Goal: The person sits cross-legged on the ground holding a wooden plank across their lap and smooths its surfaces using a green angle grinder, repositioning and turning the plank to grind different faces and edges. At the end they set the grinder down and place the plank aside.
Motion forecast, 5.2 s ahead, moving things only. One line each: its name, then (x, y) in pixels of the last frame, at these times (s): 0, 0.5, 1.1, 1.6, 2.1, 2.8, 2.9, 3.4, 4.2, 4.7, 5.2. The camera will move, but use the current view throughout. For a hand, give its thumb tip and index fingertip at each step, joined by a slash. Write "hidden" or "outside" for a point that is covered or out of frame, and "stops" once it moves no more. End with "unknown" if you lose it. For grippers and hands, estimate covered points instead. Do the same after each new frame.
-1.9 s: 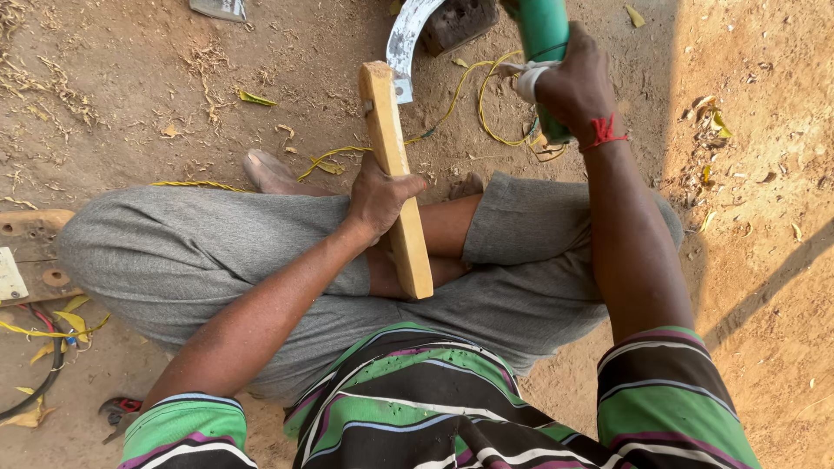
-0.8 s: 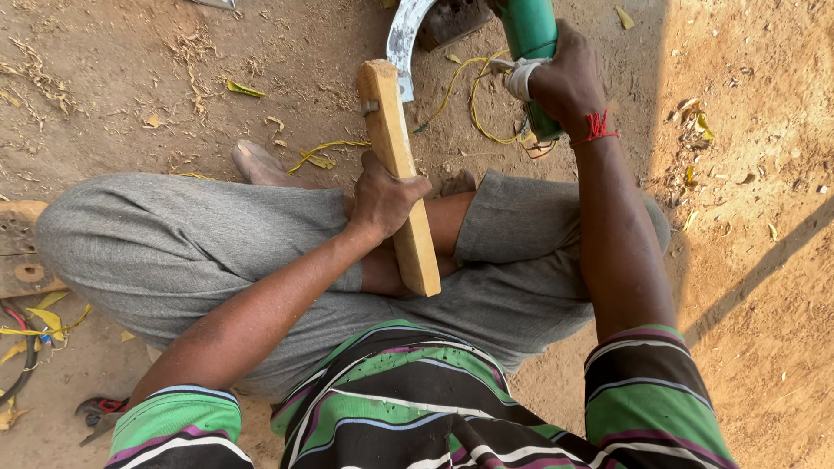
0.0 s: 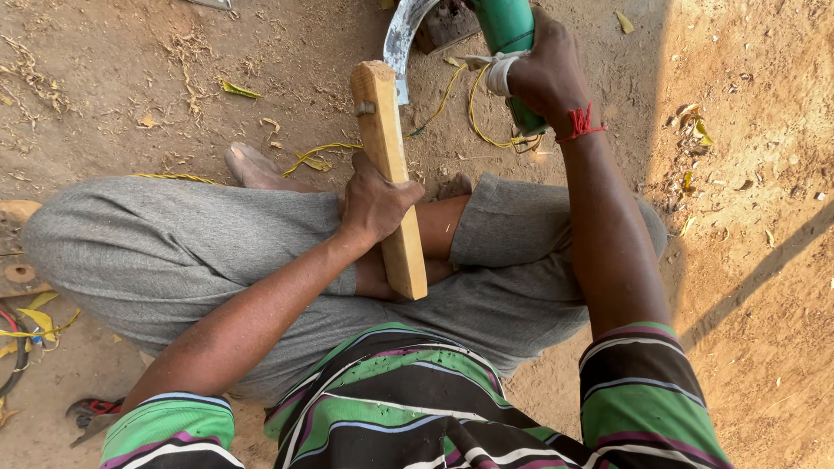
wooden plank with curved metal blade: (390, 180) (387, 178) (385, 176) (385, 175) (386, 175) (385, 173) (385, 173) (384, 172) (382, 177) (377, 169) (379, 171)
green angle grinder: (507, 29) (501, 33) (505, 42) (531, 45) (530, 38) (484, 52) (504, 45) (508, 41) (533, 27) (462, 65) (480, 25)
left hand: (417, 184)/(376, 161) (414, 184)/(373, 161) (411, 184)/(372, 161) (412, 182)/(379, 162) (414, 182)/(374, 158) (412, 180)/(374, 162) (409, 178)/(373, 158) (411, 176)/(376, 156) (409, 179)/(371, 158) (401, 168)/(367, 148) (403, 171)/(367, 155)
right hand: (483, 69)/(519, 24) (475, 74)/(511, 32) (479, 84)/(514, 34) (512, 90)/(537, 52) (503, 72)/(536, 34) (482, 100)/(501, 48) (491, 83)/(516, 42) (488, 84)/(522, 49) (511, 65)/(531, 34) (472, 120)/(477, 66) (469, 81)/(496, 43)

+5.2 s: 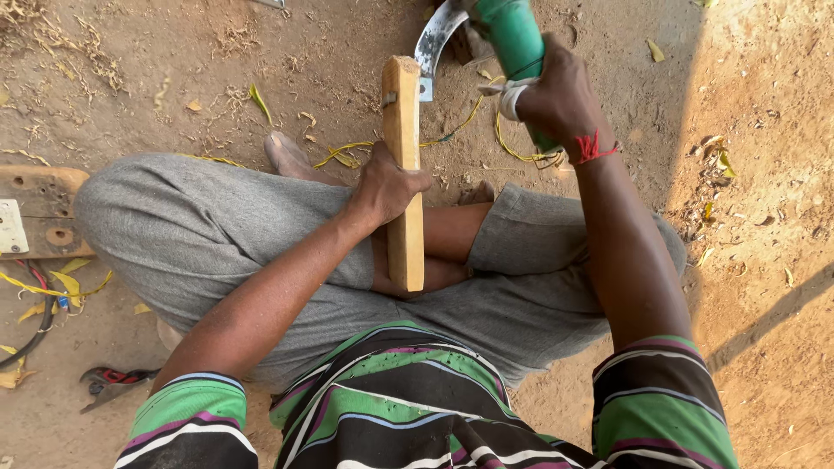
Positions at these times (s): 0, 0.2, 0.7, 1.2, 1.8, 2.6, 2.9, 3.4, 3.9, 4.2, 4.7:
wooden plank with curved metal blade: (404, 173) (406, 176) (404, 177) (414, 180) (436, 184) (429, 175) (400, 155) (390, 141) (390, 141) (391, 144) (411, 159)
green angle grinder: (516, 42) (528, 42) (561, 48) (579, 46) (572, 32) (552, 41) (536, 41) (508, 68) (500, 77) (497, 77) (515, 51)
left hand: (428, 175)/(394, 158) (430, 178)/(393, 156) (429, 179)/(397, 155) (440, 179)/(412, 162) (463, 174)/(433, 165) (450, 169)/(445, 175) (421, 142)/(418, 150) (406, 132)/(405, 140) (408, 135)/(410, 139) (410, 135)/(409, 140) (427, 143)/(427, 149)
right hand: (501, 93)/(530, 60) (508, 90)/(533, 52) (538, 95)/(561, 71) (544, 88)/(581, 67) (557, 72)/(576, 55) (522, 91)/(556, 67) (519, 98)/(540, 72) (507, 121)/(521, 76) (496, 128)/(515, 81) (499, 129)/(515, 79) (507, 122)/(527, 78)

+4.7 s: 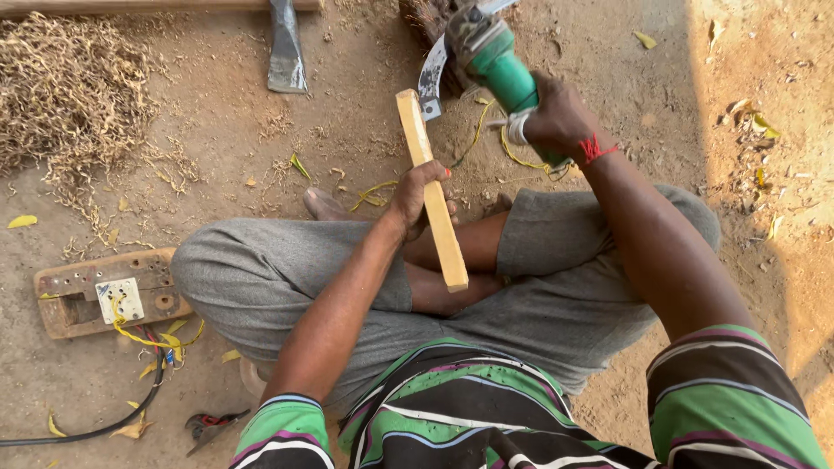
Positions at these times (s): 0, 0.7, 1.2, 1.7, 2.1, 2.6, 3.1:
wooden plank with curved metal blade: (431, 189) (457, 203) (461, 208) (435, 192) (338, 87) (359, 90) (369, 96)
green angle grinder: (506, 76) (524, 62) (505, 76) (616, 17) (602, 21) (555, 67) (530, 80)
left hand: (442, 171)/(444, 177) (466, 177)/(467, 183) (469, 183)/(471, 190) (432, 150)/(442, 152) (380, 90)/(295, 28) (329, 82)/(345, 90) (353, 88)/(353, 84)
right hand: (513, 137)/(524, 96) (509, 114)/(539, 80) (513, 129)/(527, 90) (592, 63)/(600, 47) (579, 66)/(591, 36) (535, 103)/(562, 73) (502, 112)/(529, 87)

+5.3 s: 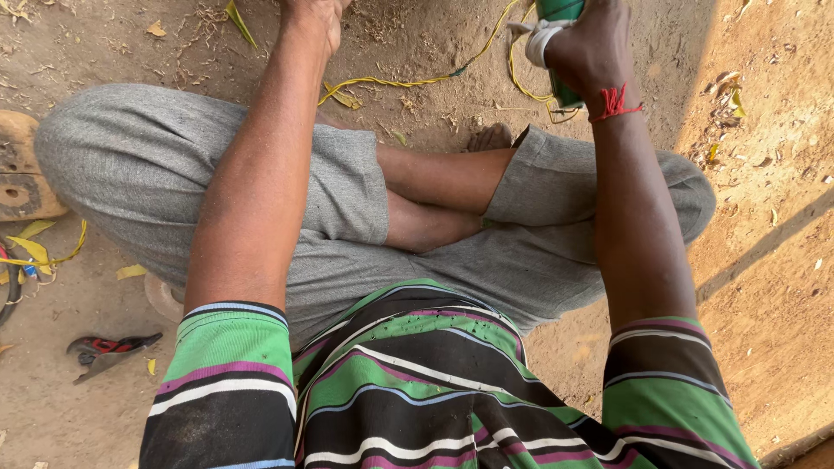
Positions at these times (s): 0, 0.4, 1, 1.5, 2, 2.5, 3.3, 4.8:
green angle grinder: (560, 13) outside outside outside outside outside outside outside
right hand: (540, 32)/(562, 1) (528, 12)/outside (541, 31)/(573, 5) (539, 43)/(572, 17) (526, 25)/outside (529, 5)/outside (537, 10)/outside outside

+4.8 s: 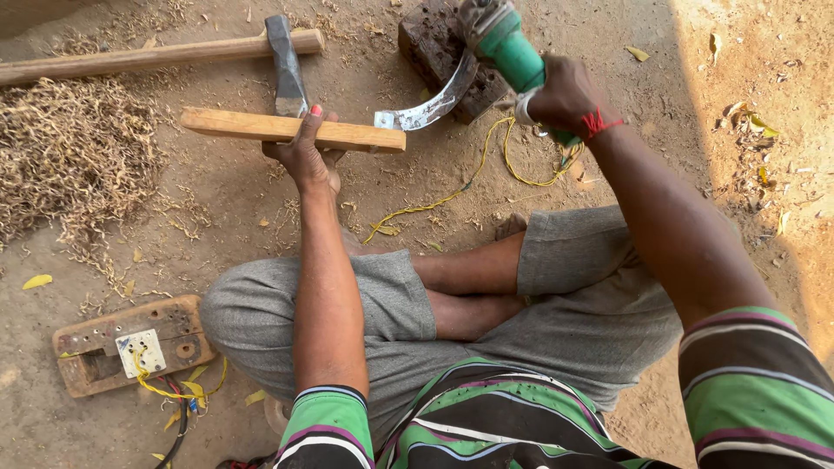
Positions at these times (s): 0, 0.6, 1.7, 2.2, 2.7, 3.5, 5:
wooden plank with curved metal blade: (294, 130) (324, 135) hidden hidden (394, 136) (265, 106) (265, 99)
green angle grinder: (516, 59) (533, 107) (537, 132) (524, 137) (524, 124) (502, 115) (504, 88)
left hand: (319, 113)/(281, 116) (354, 114)/(307, 126) unknown
right hand: (522, 107)/(540, 82) (531, 142)/(546, 113) (518, 166)/(542, 130) (522, 161)/(540, 130) (508, 157)/(527, 127) (507, 164)/(524, 132) (525, 140)/(527, 117)

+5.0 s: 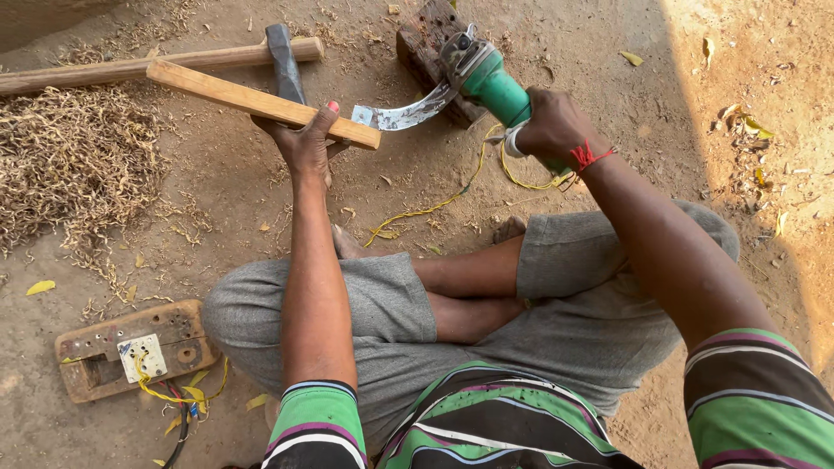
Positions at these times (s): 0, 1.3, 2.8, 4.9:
wooden plank with curved metal blade: (266, 106) (271, 114) (293, 117) hidden
green angle grinder: (500, 92) (517, 54) (531, 101) (517, 111)
left hand: (335, 111)/(251, 103) (327, 113)/(258, 114) (341, 109)/(261, 121) unknown
right hand: (522, 143)/(524, 121) (527, 109)/(541, 81) (531, 145)/(545, 110) (511, 139)/(523, 113)

